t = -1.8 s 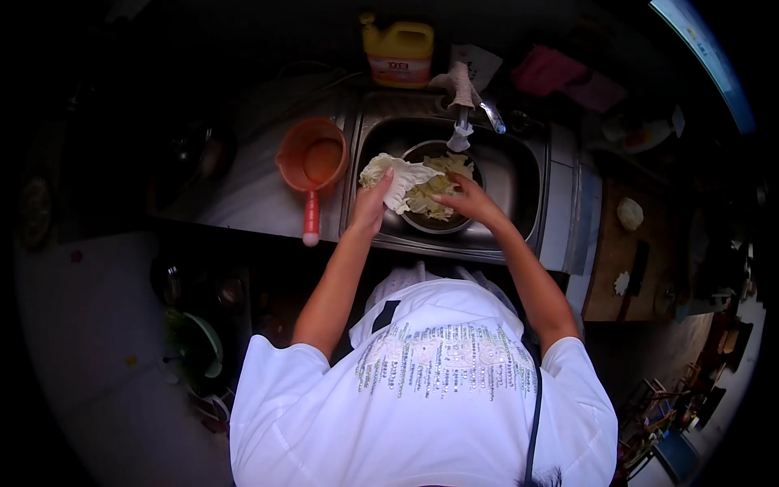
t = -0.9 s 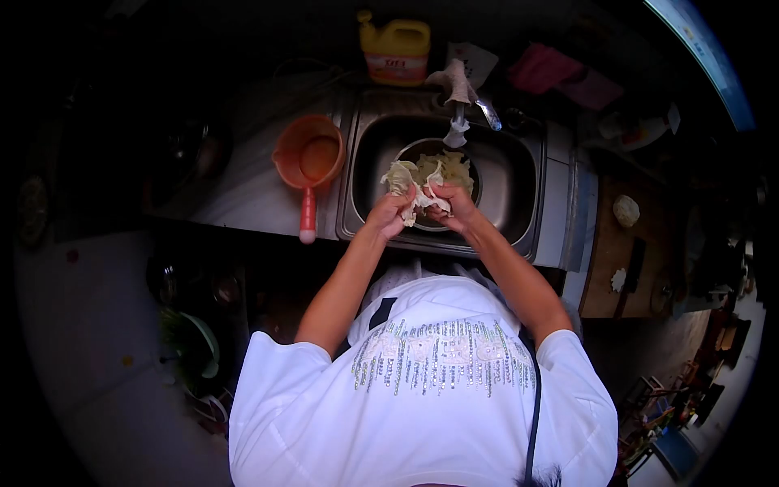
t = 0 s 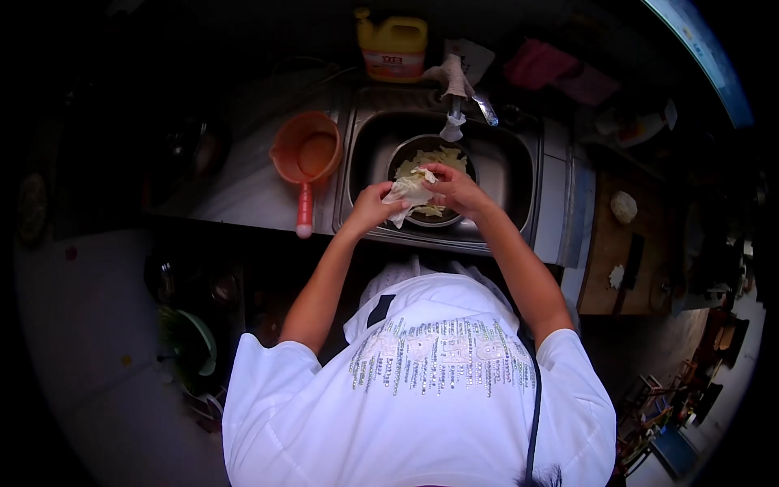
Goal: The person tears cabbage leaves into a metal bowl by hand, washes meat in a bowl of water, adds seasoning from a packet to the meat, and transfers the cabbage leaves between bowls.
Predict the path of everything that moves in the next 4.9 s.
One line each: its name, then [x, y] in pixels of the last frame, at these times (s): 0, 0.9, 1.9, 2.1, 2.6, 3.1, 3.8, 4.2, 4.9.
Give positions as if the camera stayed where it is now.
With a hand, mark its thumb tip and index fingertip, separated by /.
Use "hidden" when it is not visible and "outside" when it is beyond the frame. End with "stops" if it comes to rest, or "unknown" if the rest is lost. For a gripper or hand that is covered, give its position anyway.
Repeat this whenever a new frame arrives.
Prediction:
pale cabbage leaf: [410, 192] [403, 199] [409, 199] [399, 197] [420, 200] [433, 203] [377, 189] hidden hidden
left hand: [407, 204]/[405, 194] [400, 199]/[396, 192] [412, 193]/[409, 191] [400, 191]/[401, 190] [415, 192]/[408, 198] [429, 184]/[433, 195] [375, 178]/[384, 182] [408, 185]/[402, 175] [318, 204]/[316, 199]
right hand: [426, 181]/[420, 170] [444, 164]/[453, 148] [433, 177]/[430, 179] [457, 166]/[453, 173] [421, 190]/[421, 192] [438, 185]/[431, 200] [463, 204]/[465, 210] [466, 196]/[468, 186] [465, 202]/[468, 203]

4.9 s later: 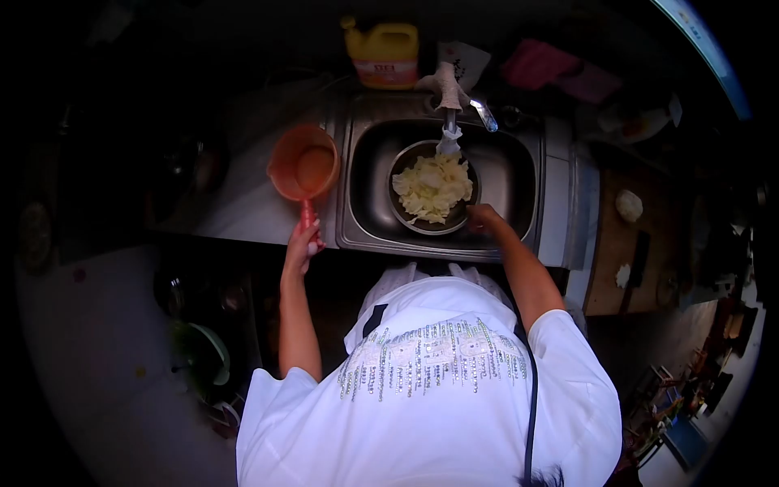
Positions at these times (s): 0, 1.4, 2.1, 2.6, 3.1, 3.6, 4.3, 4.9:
large metal bowl of torn cabbage: [435, 187] [542, 196] [564, 196] stops
orange plastic water ladle: [304, 168] [372, 167] [433, 179] [448, 185] [429, 194] [408, 187] [373, 186] [411, 193]
left hand: [318, 222]/[317, 216] [370, 224]/[375, 221] [414, 229]/[417, 231] [415, 234]/[420, 233] [406, 228]/[415, 235] [388, 254]/[377, 238] [356, 259]/[340, 242] [398, 239]/[399, 244]
right hand: [467, 208]/[470, 208] [573, 232]/[571, 234] [522, 147]/[510, 150] [497, 121]/[497, 114] [496, 151]/[492, 131] [440, 182]/[432, 181] [439, 205]/[432, 194] [500, 126]/[491, 120]

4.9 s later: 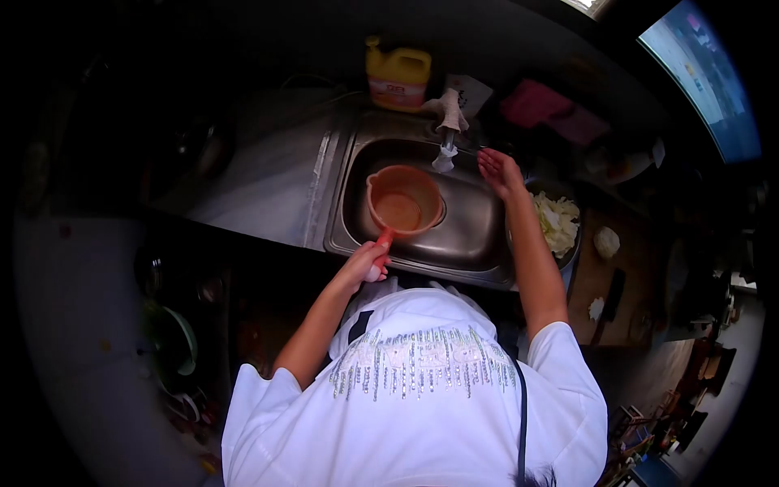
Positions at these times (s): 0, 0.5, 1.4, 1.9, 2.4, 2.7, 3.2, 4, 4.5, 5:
large metal bowl of torn cabbage: [548, 226] [548, 226] [548, 226] [548, 226] [548, 226] [548, 226] [548, 226] [517, 230] [423, 206] [413, 200]
orange plastic water ladle: [403, 205] [412, 203] [418, 205] [418, 205] [421, 205] [419, 202] [356, 186] [285, 198] stops
left hand: [385, 244]/[386, 250] [399, 237]/[399, 245] [402, 243]/[403, 248] [403, 245]/[404, 249] [405, 245]/[405, 250] [403, 243]/[405, 248] [348, 240]/[355, 237] [291, 243]/[299, 238] [289, 241]/[297, 236] [304, 241]/[311, 236]
right hand: [492, 154]/[485, 148] [483, 172]/[483, 162] [484, 178]/[491, 147] [482, 179]/[491, 147] [481, 181]/[491, 147] [482, 183]/[489, 156] [541, 252]/[541, 259] [537, 271]/[538, 268] [457, 229]/[456, 227] [440, 222]/[438, 217]

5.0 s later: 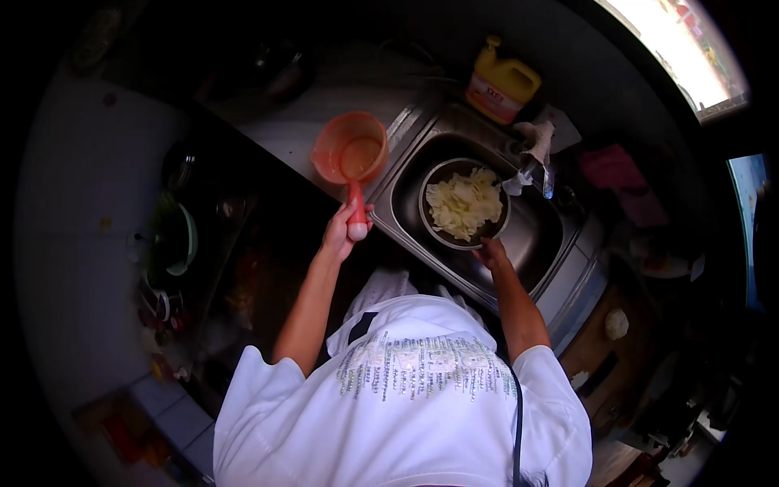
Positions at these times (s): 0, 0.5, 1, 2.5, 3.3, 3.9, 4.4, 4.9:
large metal bowl of torn cabbage: [464, 205] [455, 201] [457, 200] [396, 99] stops
orange plastic water ladle: [351, 155] [355, 153] [366, 163] [320, 149] stops
left hand: [353, 200]/[361, 198] [360, 205]/[364, 201] [358, 216]/[364, 212] [323, 185]/[334, 185] [237, 244]/[239, 244] [241, 221]/[242, 218] [239, 224]/[236, 222] [241, 241]/[240, 235]
right hand: [480, 237]/[480, 231] [479, 228]/[477, 228] [482, 228]/[481, 231] [414, 148]/[402, 152] [321, 245]/[319, 250] [275, 257]/[276, 260] [275, 255]/[276, 257] [250, 246]/[252, 242]

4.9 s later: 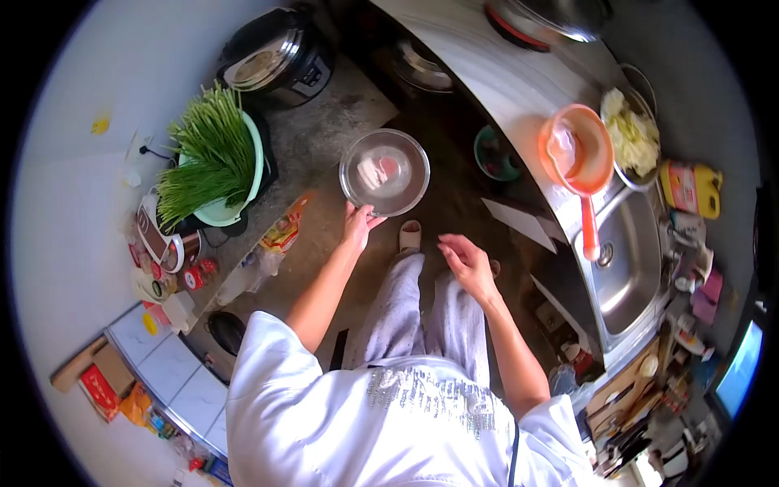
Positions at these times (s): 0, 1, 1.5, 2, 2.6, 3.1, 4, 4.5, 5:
small steel bowl: [385, 173] [605, 317] [638, 298] [631, 277] [621, 263] [611, 259] [625, 266] [625, 266] [610, 259]
piece of raw pork: [377, 170] [621, 327] [642, 301] [636, 279] [639, 267] [634, 274] [627, 255] [622, 256] [618, 256]
left hand: [371, 207]/[365, 195] [584, 332]/[589, 316] [625, 306]/[628, 292] [622, 278]/[624, 267] [613, 262]/[615, 253] [606, 257]/[607, 248] [627, 235]/[622, 246] [636, 250]/[635, 259] [611, 259]/[614, 244]
right hand: [447, 250]/[444, 240] [602, 329]/[622, 311] [632, 303]/[639, 290] [627, 278]/[630, 269] [629, 269]/[633, 256] [630, 271]/[626, 265] [624, 263]/[619, 256] [641, 261]/[640, 255] [619, 285]/[619, 287]

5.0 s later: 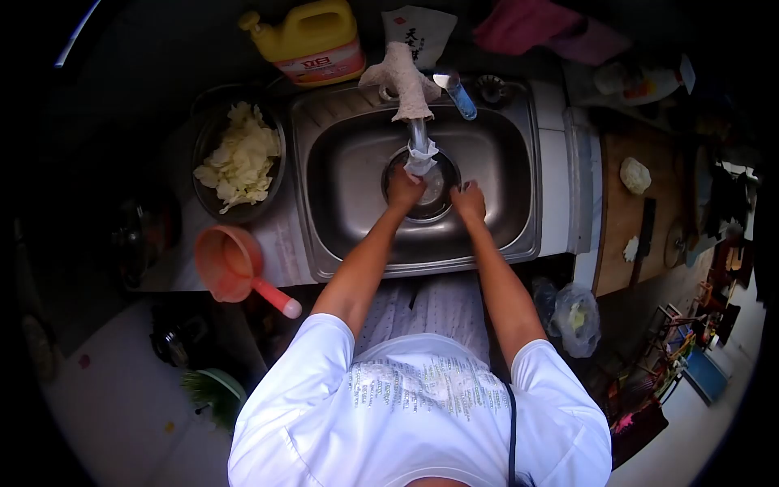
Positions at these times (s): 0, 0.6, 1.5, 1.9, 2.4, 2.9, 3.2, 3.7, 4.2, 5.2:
small steel bowl: [421, 183] [419, 182] [457, 187] [478, 178] [486, 175] [489, 173] [493, 172] [505, 169] [516, 166] [436, 192]
piece of raw pork: [414, 178] [425, 195] [373, 211] [372, 215] [368, 220] [368, 223] [371, 223] [377, 223] [388, 221] [486, 134]
left hand: [422, 180]/[408, 166] [437, 191]/[433, 182] [376, 202]/[375, 196] [376, 206]/[375, 201] [371, 210]/[370, 205] [372, 212]/[370, 208] [375, 213]/[374, 207] [382, 214]/[381, 206] [394, 212]/[393, 204] [506, 148]/[494, 121]
right hand: [462, 186]/[470, 182] [447, 201]/[442, 206] [485, 205]/[485, 210] [509, 200]/[507, 201] [521, 197]/[521, 201] [527, 196]/[528, 198] [535, 195]/[536, 191] [550, 196]/[551, 187] [561, 195]/[560, 189] [467, 213]/[463, 219]

